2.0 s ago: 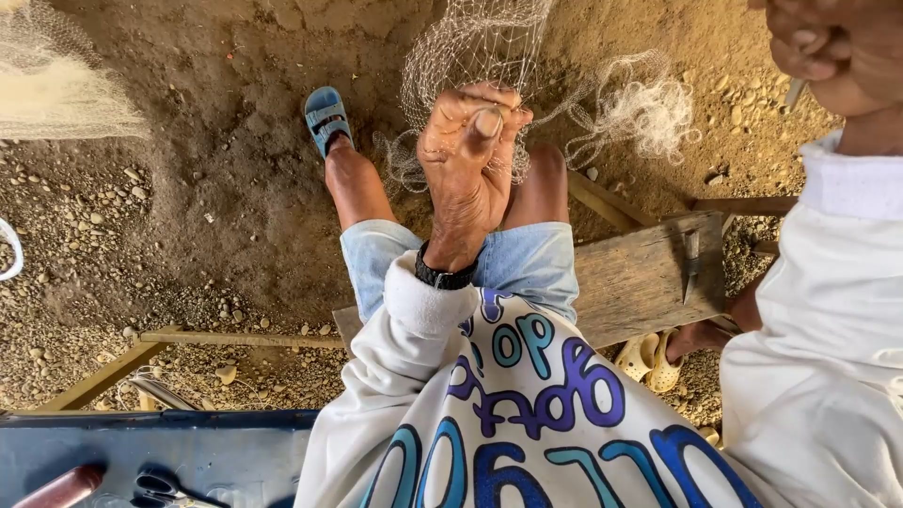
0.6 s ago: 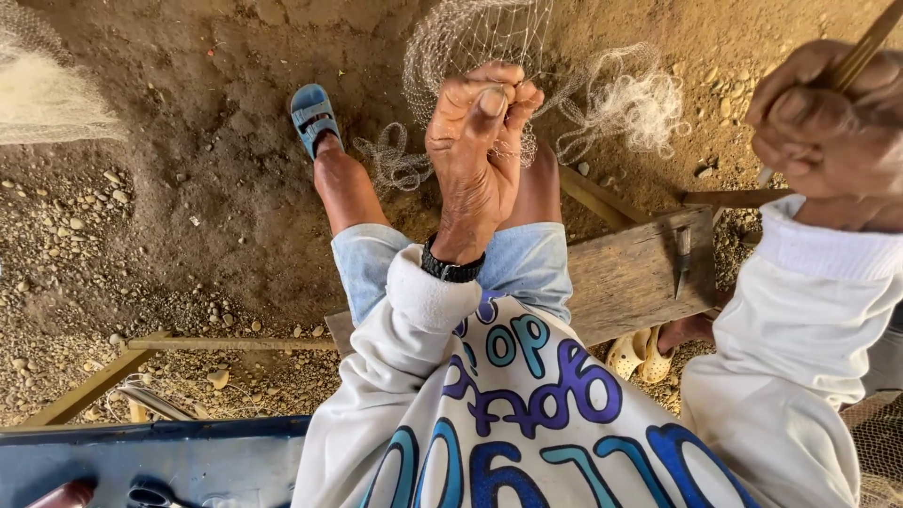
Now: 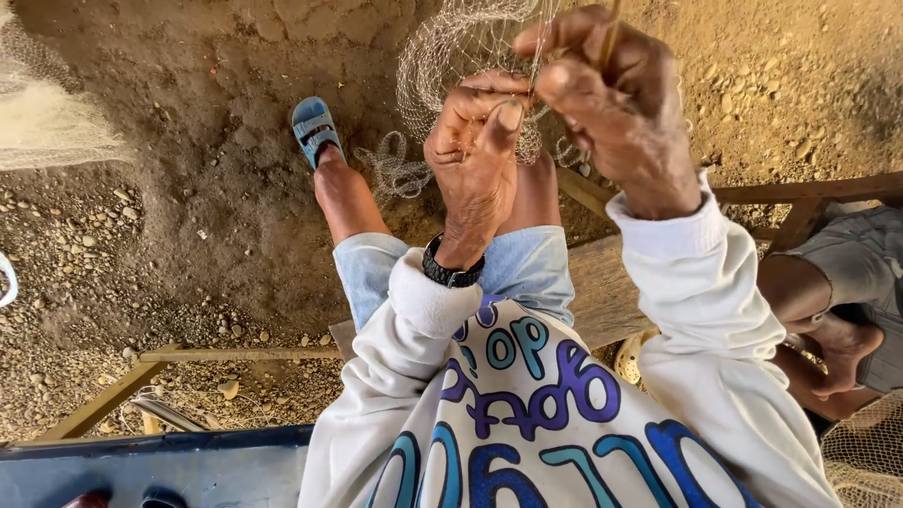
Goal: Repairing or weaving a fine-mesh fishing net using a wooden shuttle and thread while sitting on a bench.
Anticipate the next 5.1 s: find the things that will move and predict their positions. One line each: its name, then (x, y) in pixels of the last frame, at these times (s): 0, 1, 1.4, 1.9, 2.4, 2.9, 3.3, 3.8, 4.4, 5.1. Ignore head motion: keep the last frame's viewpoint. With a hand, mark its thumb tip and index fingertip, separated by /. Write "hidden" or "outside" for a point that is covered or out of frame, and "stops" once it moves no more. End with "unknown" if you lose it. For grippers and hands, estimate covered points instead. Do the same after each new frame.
fine-mesh fishing net: (466, 45) (477, 45) (533, 62) (440, 60) (390, 50) (392, 56) (405, 57) (405, 64) (402, 67) (399, 70)
wooden netting shuttle: (608, 49) (624, 50) (645, 46) (600, 45) (569, 47) (571, 83) (605, 104) (612, 108) (589, 78) (547, 125)
left hand: (516, 121)/(508, 108) (473, 78)/(551, 67) (458, 52)/outside (447, 42)/(476, 24) (444, 95)/(456, 86) (415, 109)/(452, 86) (410, 101)/(428, 122) (411, 122)/(447, 119) (447, 125)/(457, 112) (427, 132)/(449, 117)
right hand: (557, 69)/(529, 63) (545, 59)/(539, 63) (560, 60)/(559, 57) (517, 51)/(512, 49) (501, 59)/(484, 65) (507, 125)/(505, 112) (521, 136)/(535, 133) (522, 139)/(540, 137) (533, 120)/(525, 103) (476, 171)/(481, 146)

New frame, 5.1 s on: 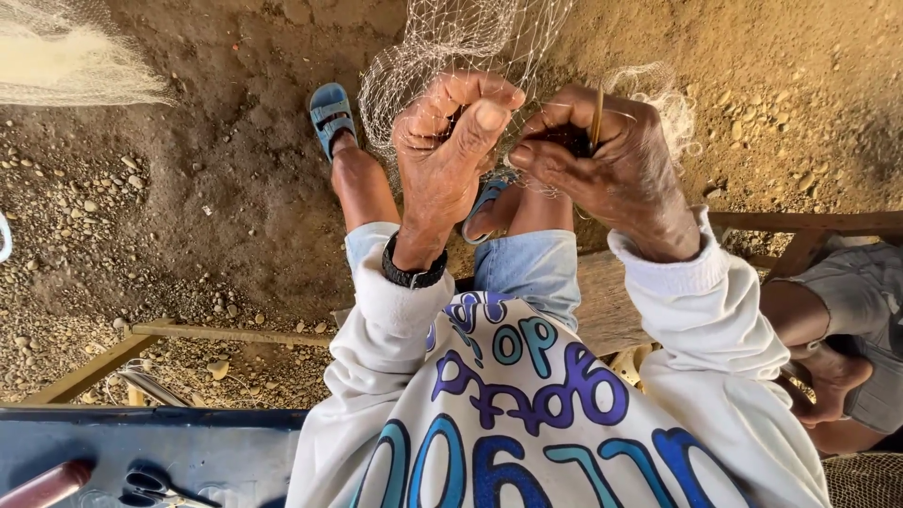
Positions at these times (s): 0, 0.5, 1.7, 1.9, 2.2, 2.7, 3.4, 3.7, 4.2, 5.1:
fine-mesh fishing net: (463, 48) (458, 52) (456, 69) (456, 70) (448, 73) (440, 82) (445, 96) (448, 106) (459, 122) (451, 143)
wooden netting shuttle: (597, 120) (571, 133) (559, 146) (566, 146) (550, 147) (618, 185) (637, 254) (593, 290) (547, 306) (498, 301)
left hand: (492, 109)/(511, 99) (507, 118)/(506, 98) (490, 131)/(497, 121) (486, 128)/(492, 117) (480, 128)/(492, 117) (475, 141)/(484, 127) (473, 150)/(481, 137) (477, 161)/(487, 147) (487, 176)/(495, 163) (470, 195)/(479, 191)
right hand: (519, 160)/(527, 135) (492, 161)/(509, 143) (581, 152)/(509, 154) (523, 178)/(519, 153) (502, 148)/(512, 159) (550, 171)/(556, 148) (599, 227)/(595, 214) (557, 269)/(544, 254) (509, 286)/(499, 267) (502, 289)/(483, 277)

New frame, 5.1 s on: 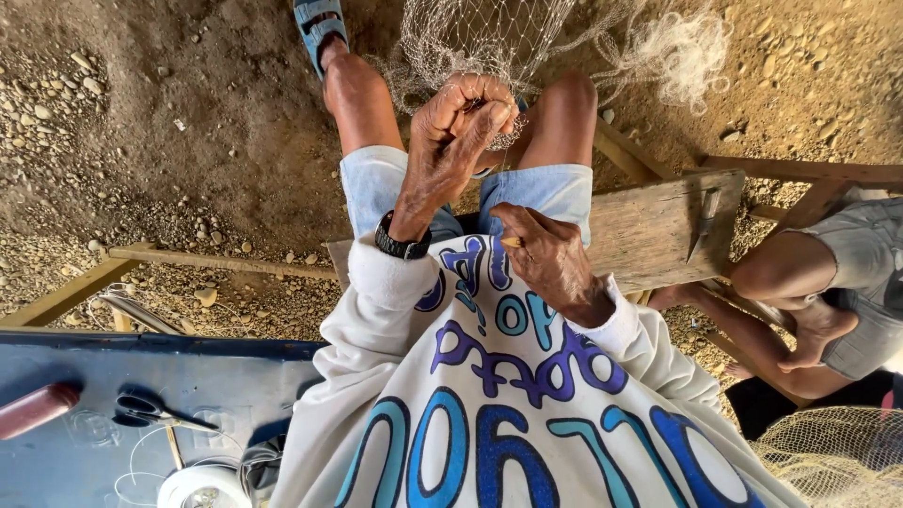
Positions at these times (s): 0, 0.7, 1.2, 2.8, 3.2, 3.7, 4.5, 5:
fine-mesh fishing net: (483, 40) (497, 48) (510, 65) (471, 17) (486, 22) (484, 24) (526, 16) (540, 23)
wooden netting shuttle: (512, 243) (588, 203) (688, 149) hidden (590, 90) (563, 81) (548, 234) (576, 230)
left hand: (501, 111)/(510, 107) (522, 131)/(526, 107) (531, 144)/(536, 125) (500, 94)/(509, 79) (514, 107)/(518, 87) (520, 107)/(526, 89) (552, 111)/(559, 92) (559, 119)/(567, 102)
right hand: (517, 229)/(498, 215) (770, 215)/(739, 216) (786, 26)/(784, 46) (624, 307)/(607, 318) (620, 83)/(621, 79) (604, 65)/(592, 55) (557, 256)/(549, 229) (581, 186)/(578, 174)

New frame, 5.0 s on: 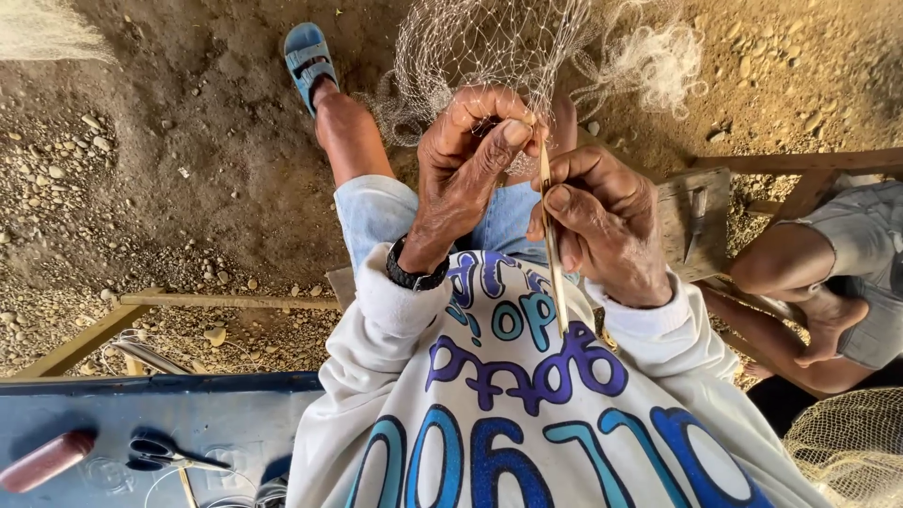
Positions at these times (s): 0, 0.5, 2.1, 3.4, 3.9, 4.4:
fine-mesh fishing net: (491, 49) (492, 51) (484, 56) (483, 69) (486, 51) (493, 46)
wooden netting shuttle: (552, 233) (552, 184) hidden (707, 256) (714, 216) (711, 210)
left hand: (519, 131)/(525, 115) (521, 135)/(529, 123) (516, 138)/(525, 122) (526, 154)/(473, 112) (515, 133)/(525, 119) (519, 118)/(518, 110)
right hand: (551, 191)/(548, 181) (576, 170)/(567, 160) (731, 385)/(671, 329) (817, 222)/(813, 225) (824, 165)/(797, 154) (805, 149)/(775, 138)

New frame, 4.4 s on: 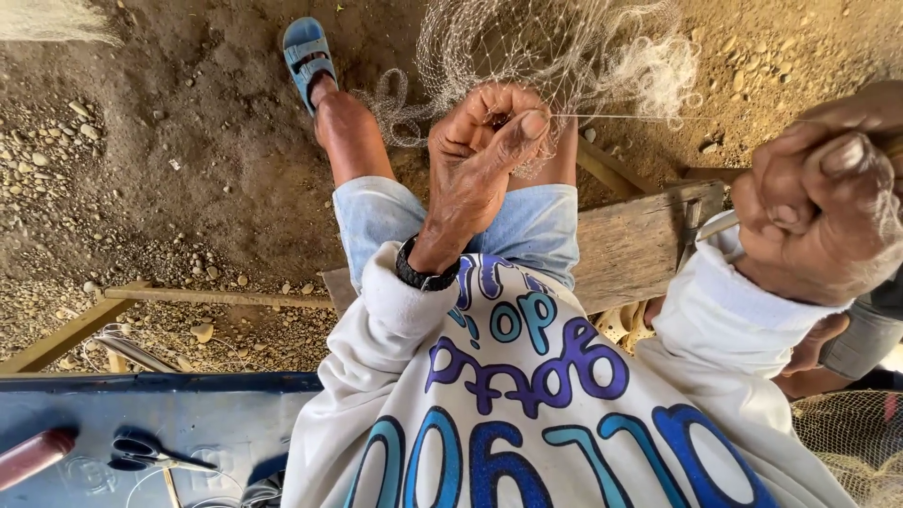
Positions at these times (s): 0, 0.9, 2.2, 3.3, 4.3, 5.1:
fine-mesh fishing net: (515, 49) (510, 22) outside (431, 19) (457, 37) (554, 114)
wooden netting shuttle: (722, 222) (842, 155) (639, 19) (532, 61) hidden (805, 328)
left hand: (538, 123)/(536, 115) (541, 100)/(548, 95) (417, 91)/(437, 69) (445, 100)/(467, 82) (477, 122)/(494, 110) (565, 181)/(576, 170)
right hand: (820, 166)/(788, 154) outside/(862, 84) (661, 15)/(653, 11) outside/(546, 3) unknown

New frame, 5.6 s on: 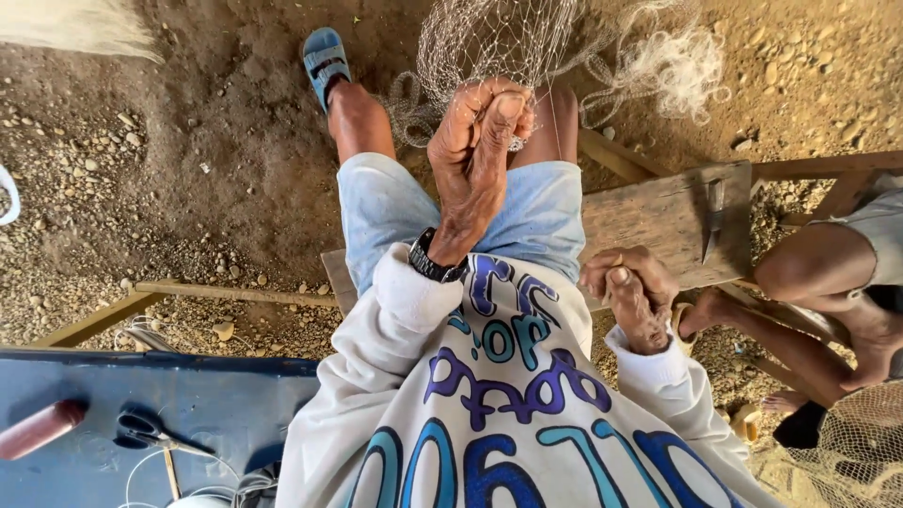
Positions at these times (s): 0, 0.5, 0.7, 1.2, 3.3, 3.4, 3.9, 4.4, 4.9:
fine-mesh fishing net: (497, 42) (483, 83) (466, 80) (486, 57) (429, 36) (435, 36) (424, 29) (428, 31) (427, 19)
wooden netting shuttle: (622, 262) (629, 269) (626, 262) (622, 261) hidden hidden (484, 71) (472, 61) (485, 91)
left hand: (510, 105)/(526, 99) (489, 134)/(502, 125) (474, 129)/(487, 121) (505, 117)/(510, 98) (456, 102)/(449, 86) (459, 104)/(452, 83) (448, 95)/(446, 83) (452, 96)/(453, 85) (454, 73)/(459, 64)
right hand: (615, 273)/(594, 263) (633, 278)/(610, 269) (626, 273)/(609, 267) (620, 275)/(602, 266) (607, 31)/outside (570, 29)/(589, 10) (507, 52)/(508, 51) (518, 42)/(496, 16) (502, 133)/(533, 128)

